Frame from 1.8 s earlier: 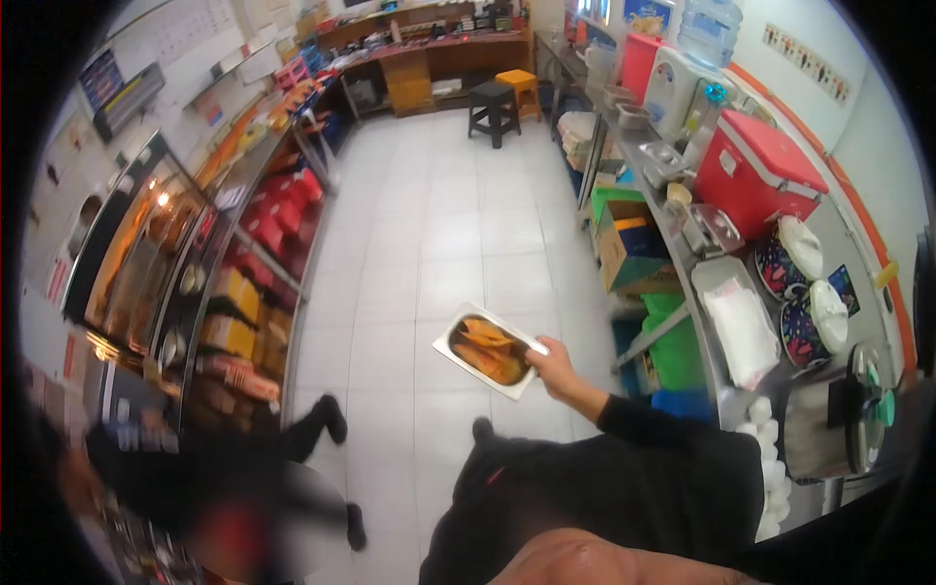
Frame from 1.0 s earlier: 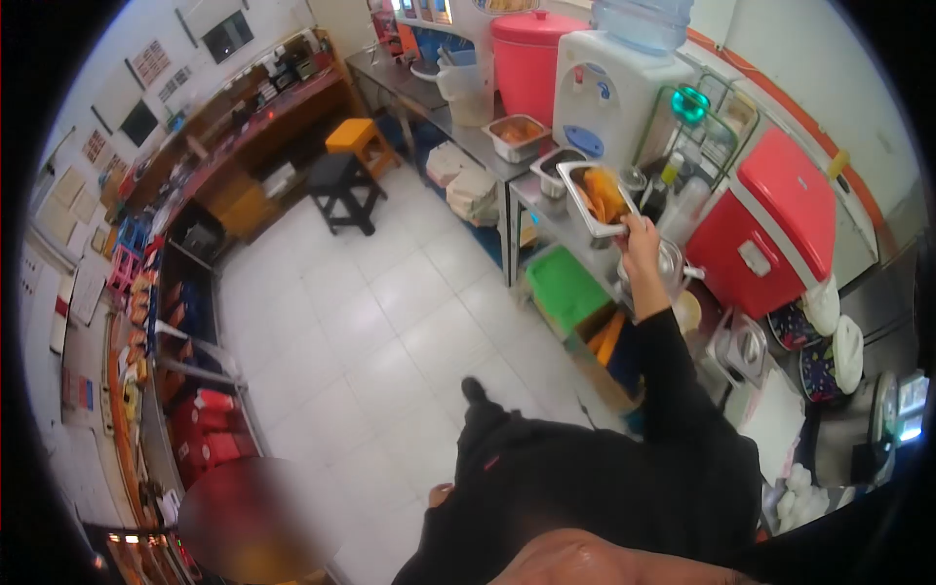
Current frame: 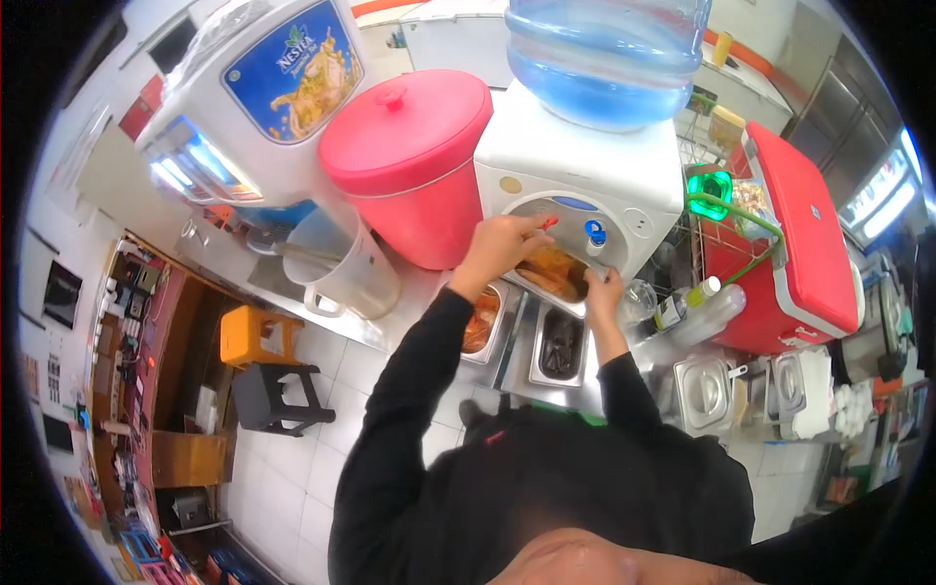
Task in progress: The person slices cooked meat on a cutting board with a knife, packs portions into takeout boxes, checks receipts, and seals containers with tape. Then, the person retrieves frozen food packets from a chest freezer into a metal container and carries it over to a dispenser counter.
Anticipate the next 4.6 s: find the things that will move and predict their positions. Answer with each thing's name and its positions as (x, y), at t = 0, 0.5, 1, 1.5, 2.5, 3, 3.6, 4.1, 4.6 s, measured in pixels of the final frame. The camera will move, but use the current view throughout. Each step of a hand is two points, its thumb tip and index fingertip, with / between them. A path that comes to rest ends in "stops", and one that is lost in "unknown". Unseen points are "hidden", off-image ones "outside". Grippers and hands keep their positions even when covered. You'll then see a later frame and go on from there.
left hand: (545, 238)/(545, 214) (450, 422)/(458, 409) (420, 425)/(434, 426) (423, 433)/(432, 430) (425, 438)/(429, 431) (427, 439)/(431, 434) (328, 445)/(382, 452) (293, 500)/(378, 505) (315, 510)/(393, 507)

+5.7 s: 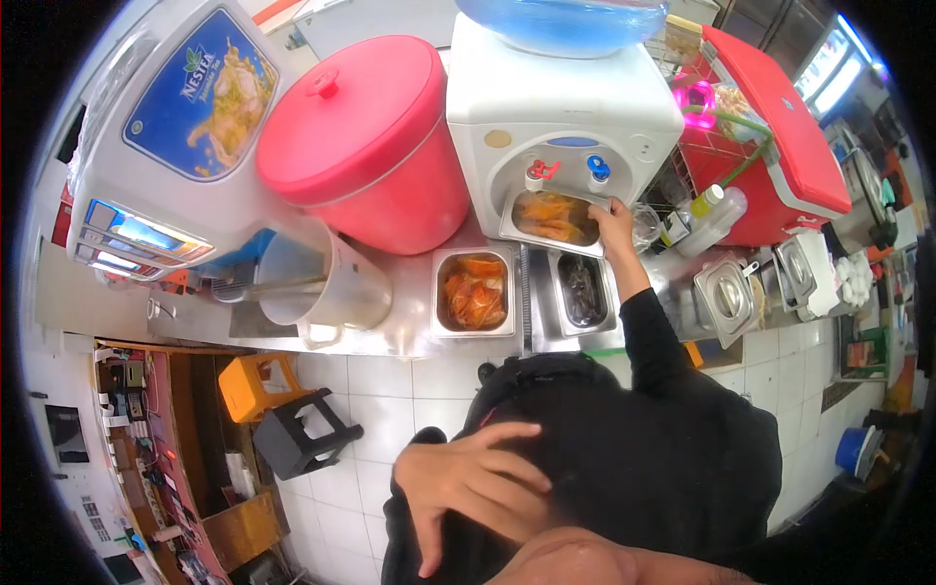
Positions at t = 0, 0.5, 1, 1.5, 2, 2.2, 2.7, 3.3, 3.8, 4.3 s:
left hand: (446, 579)/(523, 529) (489, 546)/(554, 500) (525, 489)/(585, 452) (399, 440)/(511, 460) (436, 306)/(472, 343) (438, 299)/(469, 335) (443, 294)/(472, 329) (451, 293)/(473, 326) (453, 291)/(474, 326) unknown

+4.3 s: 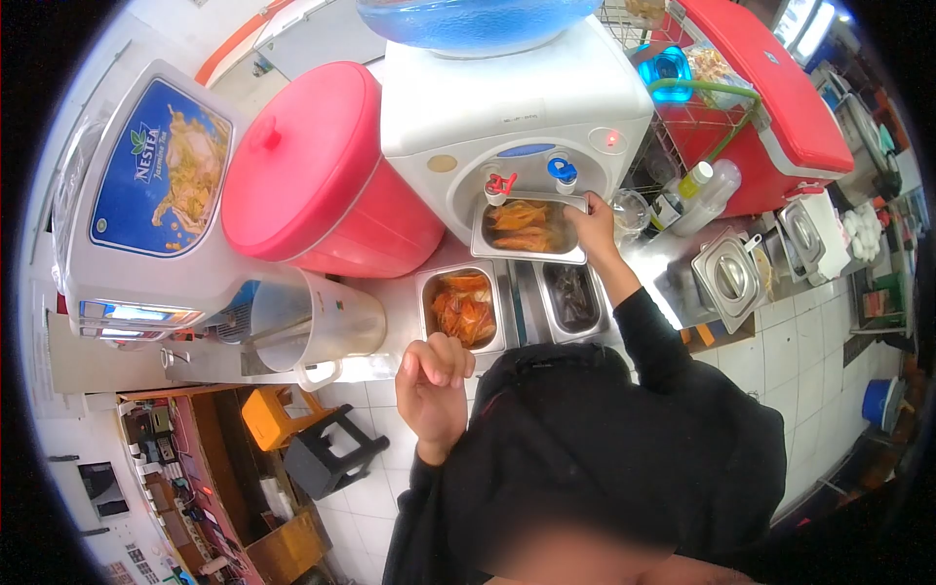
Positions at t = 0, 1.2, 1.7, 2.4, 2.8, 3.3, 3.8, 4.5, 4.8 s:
steel pan of orange food packets: (528, 227) (529, 228) (531, 225) (531, 225) (531, 223) (531, 223) (534, 222) (530, 221) (552, 223)
right hand: (567, 210)/(568, 206) (565, 207)/(567, 202) (571, 196)/(570, 199) stops

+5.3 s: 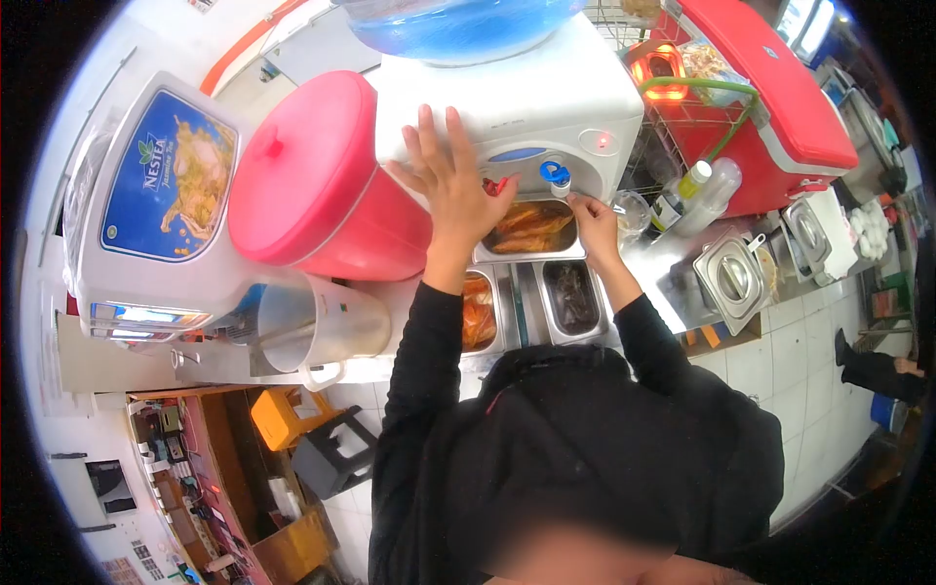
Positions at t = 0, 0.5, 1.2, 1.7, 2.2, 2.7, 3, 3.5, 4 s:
steel pan of orange food packets: (529, 227) (529, 228) (526, 225) (606, 261) (643, 297) (637, 299) hidden hidden hidden
left hand: (518, 180)/(452, 113) (492, 187)/(457, 112) (473, 244)/(464, 233) (549, 260)/(550, 253) (622, 264)/(625, 253) (517, 437)/(511, 422) (505, 543)/(506, 538) outside outside
right hand: (571, 197)/(567, 202) (569, 202)/(570, 200) (567, 199)/(573, 196) (651, 253)/(652, 251) (662, 327)/(666, 321) (574, 411)/(577, 406) (505, 498)/(503, 485) (411, 581)/(407, 580) outside

